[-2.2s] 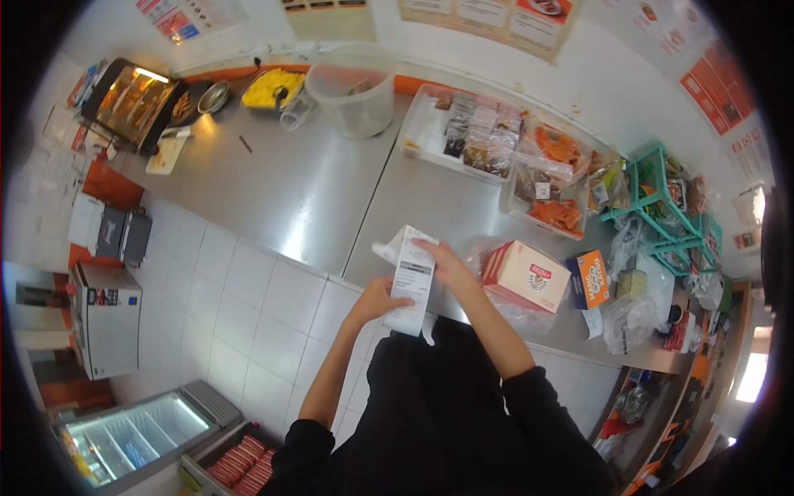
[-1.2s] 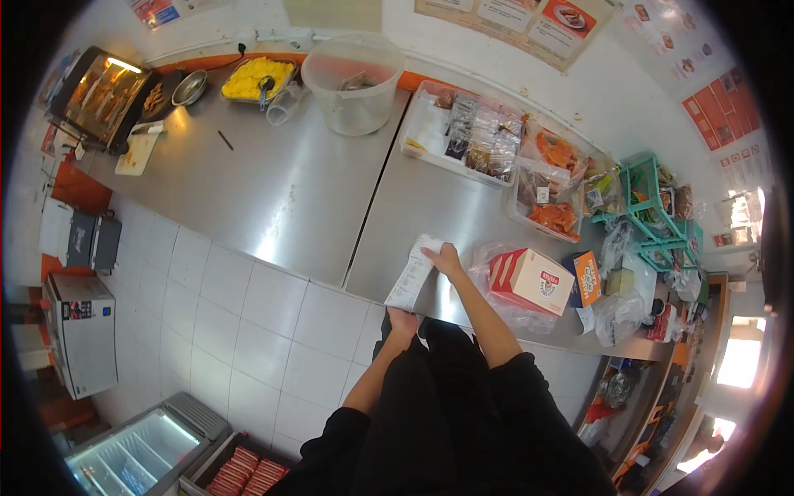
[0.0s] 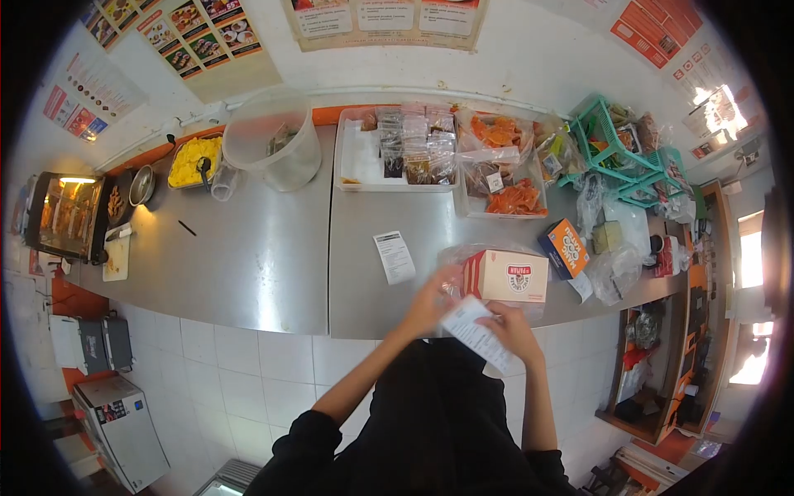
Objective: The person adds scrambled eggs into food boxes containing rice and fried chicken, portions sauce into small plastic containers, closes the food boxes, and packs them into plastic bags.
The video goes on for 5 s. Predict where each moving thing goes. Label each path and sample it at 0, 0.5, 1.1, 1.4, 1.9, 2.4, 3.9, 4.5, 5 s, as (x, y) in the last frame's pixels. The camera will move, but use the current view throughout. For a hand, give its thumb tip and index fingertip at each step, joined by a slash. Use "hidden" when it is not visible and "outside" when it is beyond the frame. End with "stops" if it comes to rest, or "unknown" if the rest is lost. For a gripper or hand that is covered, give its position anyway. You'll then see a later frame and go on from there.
long white receipt: (478, 331) (514, 277) (520, 279) (518, 280) (517, 278) hidden hidden (513, 276) (513, 276)
clear plastic bag: (486, 285) (486, 285) (504, 287) (526, 271) (539, 281) (549, 272) (549, 272) (491, 279) (516, 290)
left hand: (451, 288)/(452, 274) (479, 255)/(478, 247) (528, 285)/(537, 261) (531, 286)/(538, 263) (533, 282)/(536, 261) (618, 224)/(624, 216) (622, 221)/(626, 214) (463, 279)/(455, 269) (473, 295)/(470, 275)
right hand: (485, 320)/(488, 308) (550, 277)/(553, 278) (543, 275)/(534, 278) (563, 277)/(566, 250) (586, 229)/(585, 232) (606, 241)/(608, 240) (586, 241)/(585, 243) (589, 241)/(590, 242) (571, 295)/(569, 287)

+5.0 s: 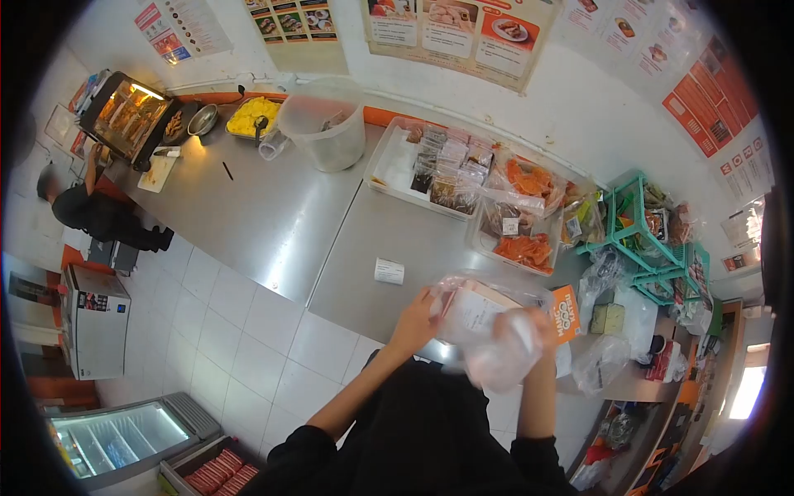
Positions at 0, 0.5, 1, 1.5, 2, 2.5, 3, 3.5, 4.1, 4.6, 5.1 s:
clear plastic bag: (486, 330) (476, 325) (469, 313) (488, 322) (502, 318) (522, 325) (547, 327) (547, 327) (547, 327) (493, 323) (535, 342)
colourful menu flyer: hidden hidden hidden hidden hidden hidden (702, 267) (705, 273) (518, 327) (504, 318) (516, 331)
left hand: (437, 314)/(440, 294) (430, 318)/(431, 295) (458, 322)/(464, 308) (466, 322)/(471, 301) (558, 335)/(565, 307) (516, 333)/(533, 297) (659, 324)/(660, 298) (507, 296)/(492, 278) (512, 311)/(515, 280) (487, 325)/(487, 314) (578, 337)/(560, 332)
right hand: (519, 343)/(522, 335) (427, 298)/(423, 293) (439, 301)/(437, 278) (556, 371)/(565, 348) (589, 342)/(597, 322) (649, 343)/(654, 323) (693, 242)/(693, 245) (695, 246)/(698, 250) (565, 362)/(569, 354) (523, 354)/(528, 342) (592, 351)/(596, 321)

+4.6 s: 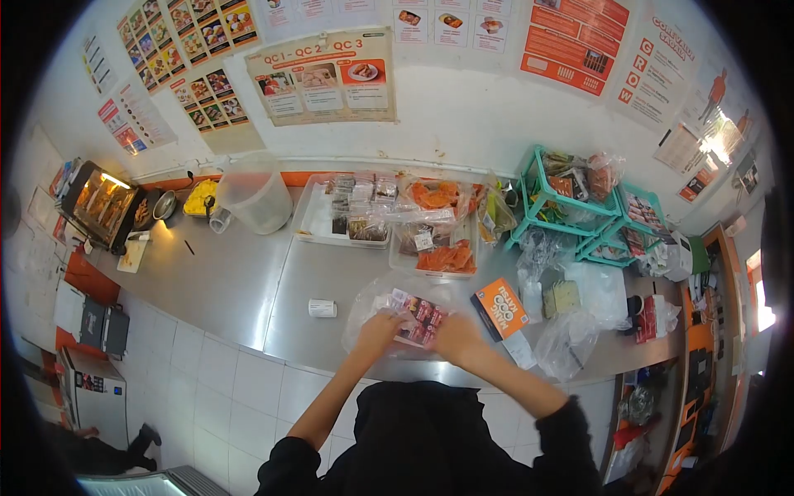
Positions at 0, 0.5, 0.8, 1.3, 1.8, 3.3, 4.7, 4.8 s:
stack of cream and red food boxes: (409, 325) (409, 325) (409, 325) (409, 325) (409, 325) (439, 332) stops
clear plastic bag: (395, 320) (399, 315) (412, 321) (389, 317) (409, 316) (445, 329) (422, 326) (422, 325)
colourful menu flyer: (416, 317) (392, 313) (392, 313) (392, 313) (392, 313) (439, 327) stops
left hand: (400, 327)/(400, 319) (449, 302)/(436, 304) (458, 353)/(451, 339) (415, 347)/(414, 299) (437, 322)/(438, 306) (426, 322)/(419, 305) (446, 328)/(441, 331) (445, 326)/(442, 329)
right hand: (435, 344)/(441, 332) (455, 308)/(450, 278) (404, 334)/(403, 315) (406, 310)/(401, 299) (442, 324)/(435, 306) (566, 287)/(566, 285) (452, 339)/(447, 340) (454, 345)/(452, 345)

